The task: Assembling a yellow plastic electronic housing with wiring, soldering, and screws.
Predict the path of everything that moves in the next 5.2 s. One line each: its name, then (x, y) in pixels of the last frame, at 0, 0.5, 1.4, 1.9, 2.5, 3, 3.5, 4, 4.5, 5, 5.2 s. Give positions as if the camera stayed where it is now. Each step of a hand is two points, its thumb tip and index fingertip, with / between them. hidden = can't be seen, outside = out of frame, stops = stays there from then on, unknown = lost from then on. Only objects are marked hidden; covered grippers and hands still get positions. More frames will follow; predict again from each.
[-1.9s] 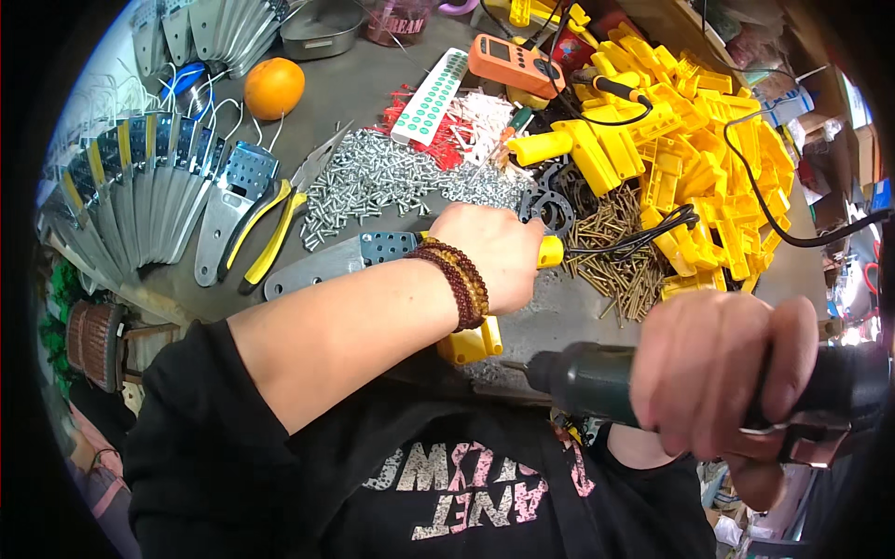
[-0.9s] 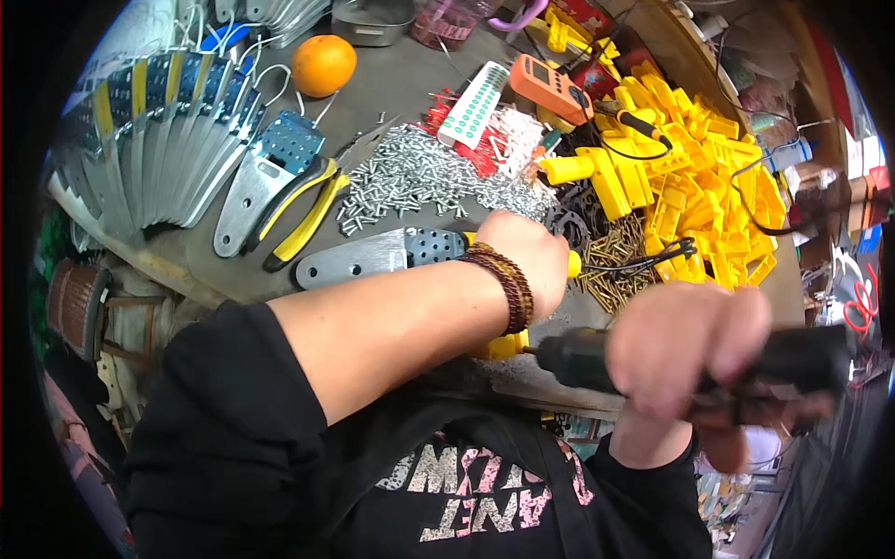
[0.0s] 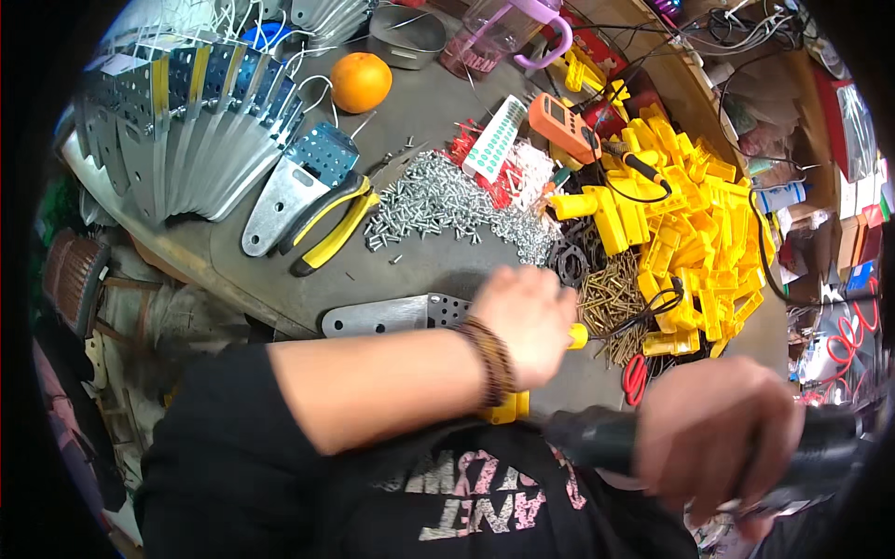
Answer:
dark electric screwdriver: (713, 447) (682, 284) (659, 326) (615, 393) (608, 393) (605, 399) (611, 401) stops
assembled yellow welding tool with metal plate and cord: (468, 321) (502, 346) (496, 352) (485, 353) (488, 353) (489, 356) (501, 356) (501, 356) (497, 357) (495, 357) (505, 361)
left hand: (552, 330)/(541, 308) (504, 333)/(487, 313) (447, 369)/(499, 314) (442, 371)/(487, 315) (443, 371)/(489, 317) (447, 371)/(487, 320) (492, 263)/(497, 245) (463, 299)/(475, 294) (446, 371)/(448, 360) (443, 371)/(453, 355) (461, 376)/(465, 363)
right hand: (750, 494)/(738, 475) (718, 386)/(677, 246) (710, 349)/(680, 305) (671, 402)/(667, 369) (664, 406)/(650, 386) (659, 421)/(650, 391) (661, 425)/(660, 371) (661, 423)/(658, 377) (658, 418)/(656, 385) (653, 420)/(651, 387) (651, 426)/(649, 398)

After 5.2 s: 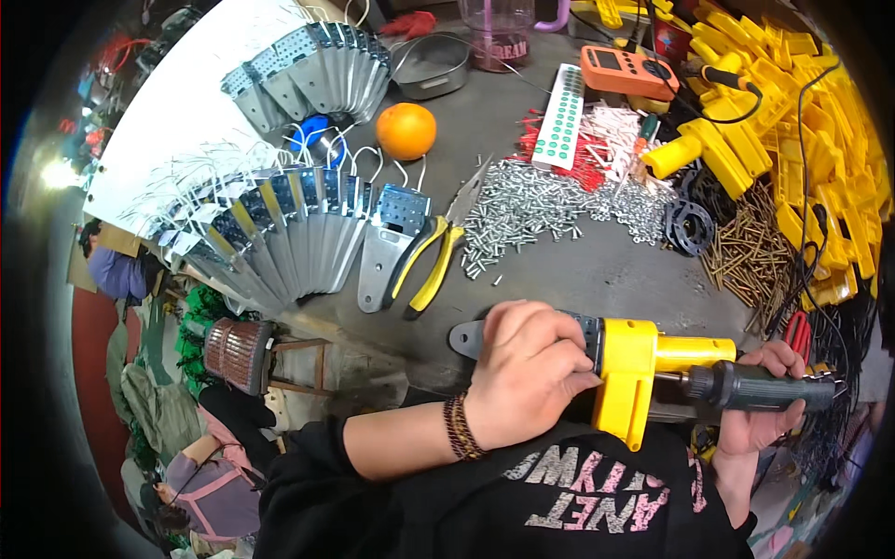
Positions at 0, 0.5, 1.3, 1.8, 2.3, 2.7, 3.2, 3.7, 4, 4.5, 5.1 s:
dark electric screwdriver: (762, 390) (761, 390) (775, 336) (771, 330) (759, 325) (763, 325) stops
left hand: (581, 380)/(577, 368) (569, 378)/(565, 370) (574, 382)/(587, 307) (568, 378)/(606, 320) (569, 381)/(605, 322) (611, 233)/(611, 225) (574, 252)/(575, 246) (559, 330)/(557, 318) (561, 335)/(558, 321) (563, 331)/(568, 314) (561, 332)/(566, 317)
right hand: (798, 414)/(801, 373) (803, 419)/(807, 376) (823, 342)/(813, 311) (818, 337)/(809, 302) (806, 349)/(803, 297) (808, 355)/(803, 289) (807, 351)/(800, 290) (823, 353)/(815, 292) (817, 341)/(811, 295) (815, 342)/(811, 287) (813, 344)/(809, 299)

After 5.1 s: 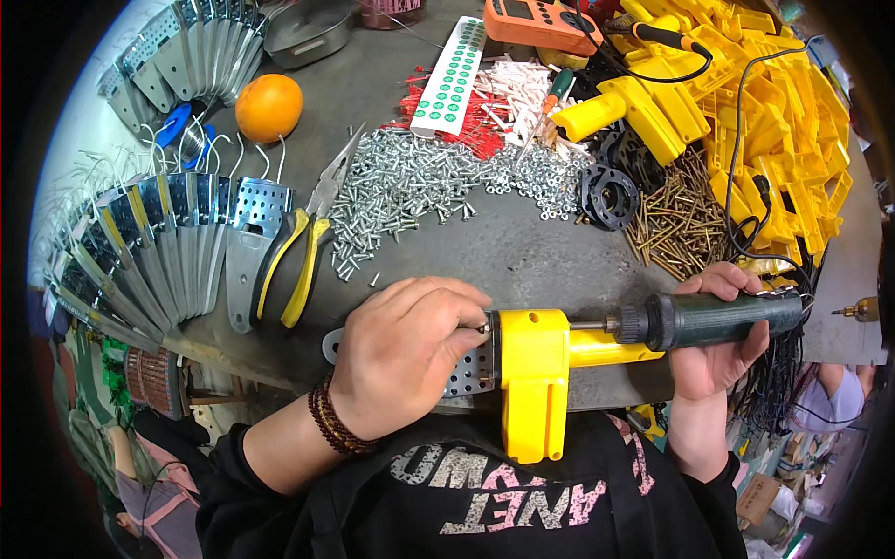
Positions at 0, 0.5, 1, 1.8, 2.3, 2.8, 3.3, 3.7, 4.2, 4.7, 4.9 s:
dark electric screwdriver: (712, 319) (712, 317) (852, 297) (821, 313) stops
assembled yellow welding tool with metal plate and cord: (534, 351) (533, 349) (522, 358) (355, 253) (352, 255) (304, 206) stops
metal heating plate with white wires: (252, 245) (252, 245) (252, 245) (252, 245) (252, 245) (256, 225) (185, 286) (418, 380) (475, 361) (408, 356) (407, 358)
black plastic ring: hidden hidden hidden hidden (510, 225) (510, 225) (514, 229) (607, 278) (666, 300) (631, 314) (601, 347)
open yellow housing half shell: hidden hidden (774, 242) (660, 207) stops
left hand: (466, 337)/(470, 322) (468, 333)/(473, 327) (458, 404)/(463, 321) (309, 319)/(323, 289) (328, 326)/(314, 288) (253, 276)/(238, 238) (195, 356)/(151, 317) (378, 368)/(385, 338) (427, 332)/(444, 309) (555, 352)/(554, 324) (555, 357)/(561, 330)
right hand: (766, 338)/(761, 288) (771, 345)/(767, 284) (871, 288)/(866, 267) (676, 37)/(670, 30) outside (589, 5)/outside (544, 259)/(540, 237) (614, 315)/(623, 294) (670, 320)/(663, 307) (629, 334)/(629, 321) (594, 369)/(614, 313)

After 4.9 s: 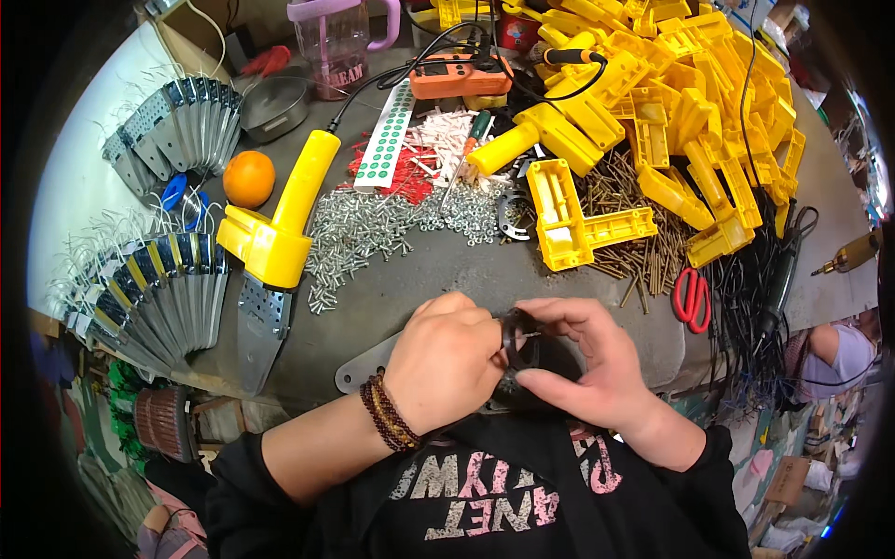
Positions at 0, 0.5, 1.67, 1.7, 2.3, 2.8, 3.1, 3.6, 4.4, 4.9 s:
metal heating plate with white wires: (366, 369) (458, 375) (457, 383) (457, 384) (456, 384) (462, 384) (351, 375) stops
black plastic ring: (519, 342) (486, 359) (472, 377) (472, 377) (475, 378) (483, 383) hidden hidden hidden hidden
yellow plastic housing with handle: hidden hidden hidden hidden (711, 33) (741, 34) (517, 275) (480, 322) (488, 333) (460, 338)
long brass screw: hidden hidden hidden hidden hidden hidden hidden hidden (558, 357) (536, 387)
left hand: (497, 362)/(499, 337) (478, 390)/(488, 320) (481, 402)/(486, 342) (480, 402)/(485, 342) (487, 401)/(491, 341) (497, 404)/(503, 335) (514, 340)/(526, 261) (445, 345)/(449, 286) (469, 354)/(475, 296) (447, 363)/(467, 304)
right hand: (529, 367)/(537, 314) (500, 362)/(500, 348) (721, 115)/(724, 99) (712, 106)/(717, 90) (706, 74)/(708, 53) (740, 53)/(754, 48) (623, 202)/(620, 193) (640, 300)/(648, 292) (596, 359)/(581, 342) (595, 400)/(560, 378)

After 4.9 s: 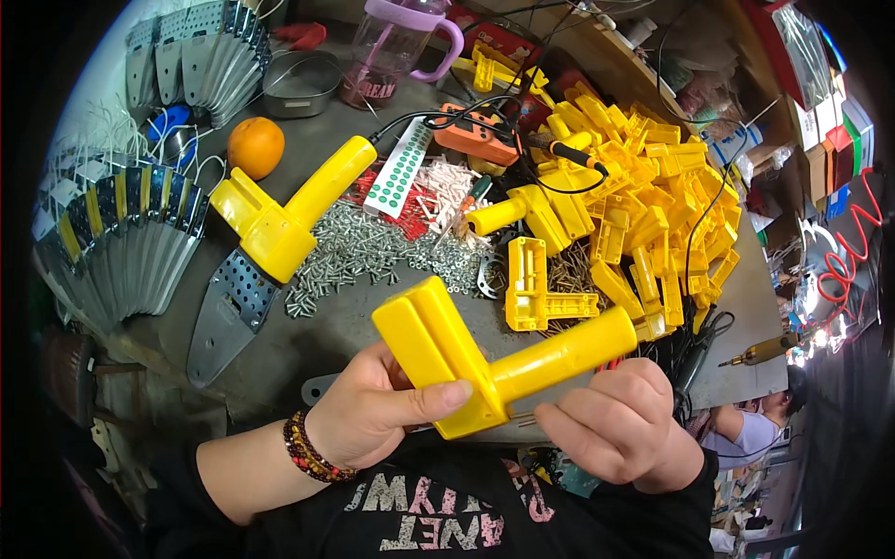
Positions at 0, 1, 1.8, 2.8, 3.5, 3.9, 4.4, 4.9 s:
dark electric screwdriver: (689, 363) (689, 363) (689, 363) (712, 390) (676, 391) (666, 405) (618, 412) (602, 413)
metal heating plate with white wires: (320, 390) (320, 390) (426, 398) (353, 384) (348, 387) stops
yellow plastic housing with handle: (468, 370) (543, 339) (472, 382) (460, 395) (469, 395) stops
left hand: (463, 390)/(472, 343) (487, 433)/(485, 345) (463, 438)/(465, 360) (468, 432)/(478, 381) unknown
right hand: (566, 431)/(550, 410) (588, 385)/(575, 354) (513, 414)/(507, 380) (688, 417)/(710, 353) (710, 412)/(693, 356) (689, 437)/(683, 393) (665, 413)/(659, 383) (643, 418)/(641, 375)

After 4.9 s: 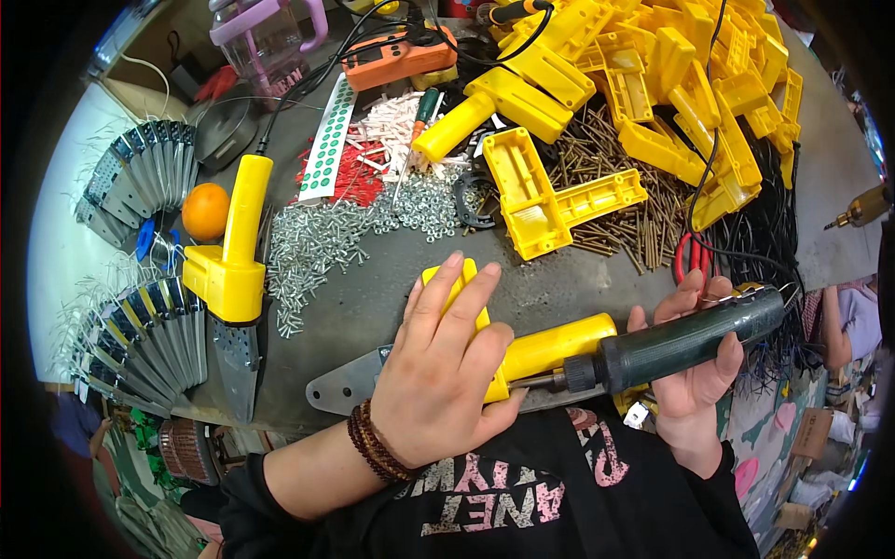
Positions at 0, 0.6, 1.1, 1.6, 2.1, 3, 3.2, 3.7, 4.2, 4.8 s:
dark electric screwdriver: (678, 344) (670, 348) (670, 350) (664, 353) (666, 357) (662, 363) stops
metal heating plate with white wires: (352, 383) (385, 386) (385, 386) (407, 384) (401, 379) (405, 378) (407, 374) (402, 369) (402, 369) (414, 374)
yellow plastic housing with handle: (496, 349) (473, 352) stops
left hand: (507, 390)/(502, 339) (394, 240)/(390, 226) (387, 222)/(388, 223) (399, 370)/(396, 365) (425, 410)/(416, 404) (428, 407)/(418, 397) (431, 409)/(419, 397) (438, 410)/(423, 404) (433, 406)/(420, 404) (415, 397)/(398, 395)
right hand: (733, 348)/(724, 278) (729, 347)/(693, 282) (729, 345)/(692, 279) (726, 359)/(704, 278) (724, 366)/(710, 296) (724, 378)/(717, 310) (725, 383)/(721, 315) (719, 390)/(719, 326) (716, 397)/(718, 318) (718, 388)/(714, 292)

